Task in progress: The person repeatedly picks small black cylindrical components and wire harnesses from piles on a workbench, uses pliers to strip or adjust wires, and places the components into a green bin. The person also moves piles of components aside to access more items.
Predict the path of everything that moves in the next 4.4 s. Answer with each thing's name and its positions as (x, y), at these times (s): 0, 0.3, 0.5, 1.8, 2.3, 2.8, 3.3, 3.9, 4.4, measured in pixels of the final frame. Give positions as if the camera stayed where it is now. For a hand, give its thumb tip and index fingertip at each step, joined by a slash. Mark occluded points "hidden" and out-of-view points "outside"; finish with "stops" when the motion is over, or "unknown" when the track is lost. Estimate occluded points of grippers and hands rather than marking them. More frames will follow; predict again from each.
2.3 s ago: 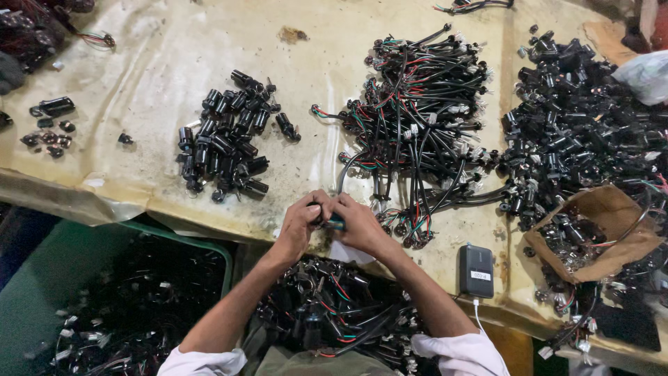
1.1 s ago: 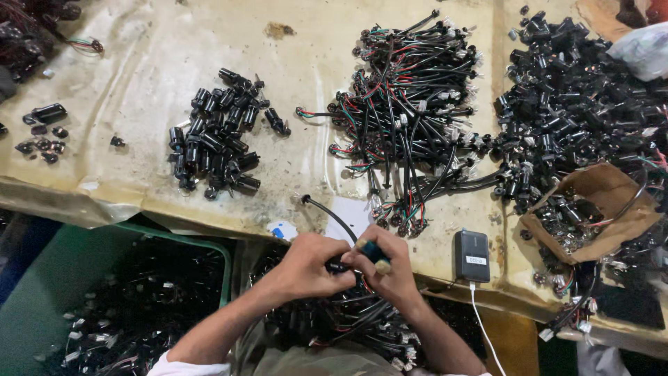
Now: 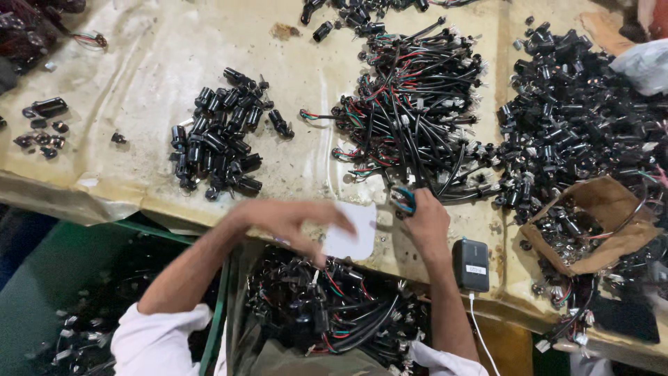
teal-handled pliers: (403, 201) (384, 192) (333, 127) (350, 237) (451, 263) (382, 266) (453, 316) (359, 187) (361, 228)
small pile of black cylinders: (220, 135) (227, 132) (226, 147) (227, 160) stops
black cylindrical component: hidden hidden hidden (290, 186) (320, 238) (342, 275) (367, 323) hidden hidden
black wire harness: hidden hidden hidden (368, 183) (377, 209) (348, 228) (378, 260) hidden hidden
left hand: (314, 262)/(347, 236) (290, 104)/(268, 78) (305, 144)/(295, 115) (313, 193)/(299, 169) (341, 252)/(340, 234) (356, 290)/(355, 278) (379, 340)/(367, 322) (324, 358)/(359, 325) (301, 200)/(291, 193)
right hand: (405, 211)/(410, 196) (375, 197)/(388, 189) (326, 133)/(336, 122) (350, 248)/(354, 230) (422, 265)/(425, 256) (346, 269)/(360, 261) (469, 327)/(427, 325) (364, 182)/(364, 169) (351, 234)/(363, 219)

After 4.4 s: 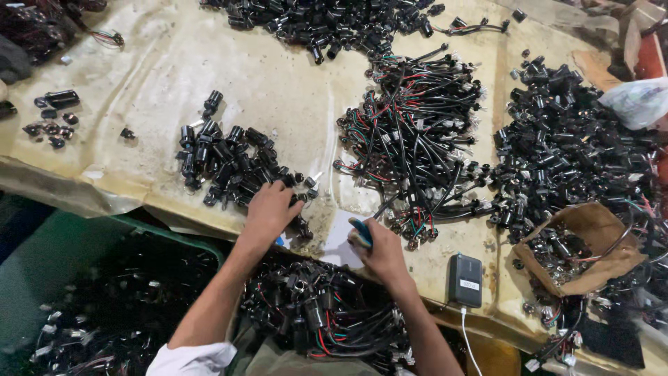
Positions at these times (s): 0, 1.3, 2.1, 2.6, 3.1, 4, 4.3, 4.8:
teal-handled pliers: (360, 233) (404, 259) (419, 260) (381, 271) (395, 280) (444, 335) (451, 275) (337, 168)
black cylindrical component: (289, 201) (317, 238) (321, 245) (312, 248) (346, 280) (363, 326) hidden hidden
black wire harness: (384, 207) (399, 208) (415, 203) (398, 224) (384, 224) (387, 264) (379, 291) hidden
left hand: (302, 203)/(292, 196) (309, 224)/(330, 231) (327, 241)/(332, 247) (315, 238)/(322, 245) (355, 294)/(358, 277) (376, 344)/(358, 322) (327, 344)/(340, 326) (306, 345)/(340, 328)
right hand: (350, 239)/(362, 224) (372, 258)/(382, 251) (384, 253)/(398, 246) (357, 268)/(366, 262) (361, 279)/(377, 271) (447, 347)/(418, 338) (438, 280)/(421, 280) (342, 180)/(343, 161)

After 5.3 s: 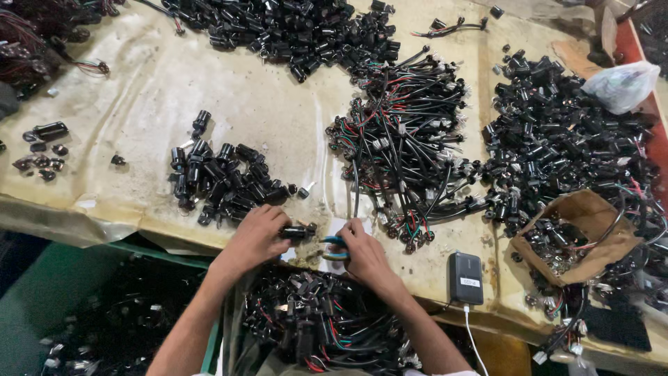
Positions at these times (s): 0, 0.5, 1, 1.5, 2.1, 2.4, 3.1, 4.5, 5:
teal-handled pliers: (335, 249) (334, 241) (331, 243) (337, 249) (396, 264) (379, 286) (445, 309) (419, 197) (430, 179)
black cylindrical component: (296, 232) (308, 205) (307, 234) (304, 245) (315, 254) (347, 288) (371, 328) hidden hidden
black wire harness: (356, 191) (351, 190) (351, 190) (347, 197) (354, 220) (359, 222) (358, 277) hidden hidden
left hand: (287, 242)/(290, 224) (318, 219)/(313, 196) (323, 247)/(319, 232) (308, 260)/(314, 245) (323, 262)/(328, 250) (357, 303)/(352, 291) (367, 354)/(358, 335) outside/(352, 352) outside/(349, 347)
right hand: (342, 252)/(337, 238) (340, 249)/(341, 237) (339, 249)/(335, 235) (333, 256)/(340, 243) (372, 263)/(377, 258) (357, 295)/(367, 283) (480, 323)/(428, 326) (403, 197)/(411, 194) (406, 183)/(417, 179)

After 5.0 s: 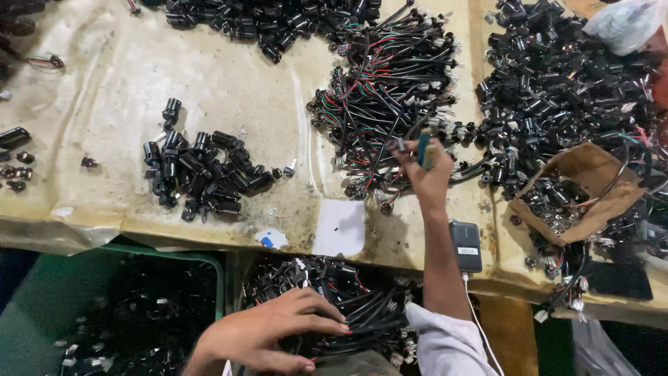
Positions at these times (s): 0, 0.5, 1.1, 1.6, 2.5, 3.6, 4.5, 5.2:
teal-handled pliers: (425, 149) (430, 140) (418, 151) (420, 175) (348, 232) (373, 257) (367, 262) (458, 295)
black cylindrical component: hidden hidden hidden hidden (280, 167) (304, 238) (326, 269) (361, 317)
black wire harness: hidden hidden hidden hidden (362, 183) (361, 203) (339, 216) (342, 261)
left hand: (312, 370)/(345, 331) (305, 373)/(342, 334) outside/(335, 342) (362, 228)/(362, 203) (288, 177)/(275, 163) (317, 253)/(316, 239) (342, 286)/(340, 268) (360, 337)/(349, 320)
right hand: (399, 156)/(411, 150) (418, 118)/(425, 118) (404, 137)/(405, 136) (409, 168)/(406, 166) (349, 245)/(346, 225) (351, 268)/(361, 259) (339, 263)/(350, 257) (496, 322)/(433, 314)

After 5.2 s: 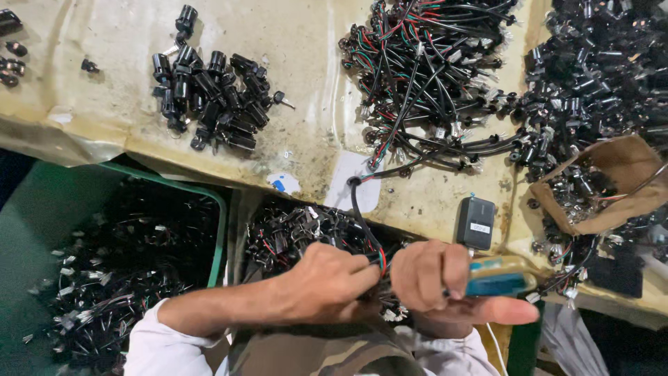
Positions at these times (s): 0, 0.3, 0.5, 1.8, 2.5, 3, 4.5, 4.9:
teal-handled pliers: (486, 279) (476, 303) (515, 255) (359, 188) (399, 253) (481, 274) (397, 181) (362, 178)
black cylindrical component: hidden hidden hidden (329, 196) (356, 250) (380, 273) hidden hidden
black wire harness: hidden hidden hidden (421, 165) (384, 180) (390, 215) hidden hidden
black wire harness: (404, 104) (404, 104) (404, 104) (404, 104) (404, 104) (404, 104) (420, 137) (422, 120)
left hand: (366, 299)/(358, 281) (381, 297)/(372, 273) (347, 294)/(351, 273) (341, 215)/(337, 186) (361, 270)/(364, 252) (377, 284)/(366, 263) unknown
right hand: (525, 314)/(454, 293) (480, 322)/(434, 306) (483, 276)/(466, 257) (367, 199)/(364, 178) (371, 260)/(374, 244) (521, 312)/(455, 284) (385, 179)/(385, 175) (366, 183)/(372, 168)

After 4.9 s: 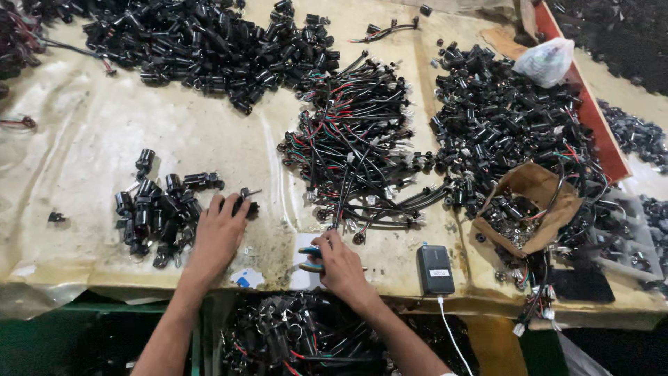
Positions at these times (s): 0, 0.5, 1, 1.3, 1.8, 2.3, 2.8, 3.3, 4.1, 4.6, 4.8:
teal-handled pliers: (312, 259) (311, 262) (320, 258) (321, 256) (348, 296) (431, 312) (428, 331) (421, 301) (324, 234) stops
black cylindrical component: (232, 207) (267, 215) (278, 249) (278, 264) (309, 307) (327, 323) (341, 341) hidden hidden hidden hidden
black wire harness: (342, 198) (337, 200) (339, 200) (337, 200) (335, 207) (314, 277) (322, 288) (313, 277) hidden hidden hidden
left hand: (245, 227)/(249, 202) (277, 235)/(269, 212) (287, 261)/(291, 245) (276, 260)/(288, 262) (318, 324)/(321, 301) (330, 331)/(321, 317) (348, 361)/(342, 338) (331, 347)/(331, 325) (249, 219)/(224, 173) (254, 211)/(253, 171) (255, 244)/(263, 206)
right hand: (317, 262)/(318, 248) (319, 271)/(306, 255) (319, 266)/(319, 251) (320, 264)/(323, 251) (329, 309)/(330, 295) (444, 338)/(399, 314) (438, 350)/(400, 346) (406, 317)/(391, 314) (333, 242)/(326, 228) (319, 237)/(325, 228) (316, 236)/(325, 228)

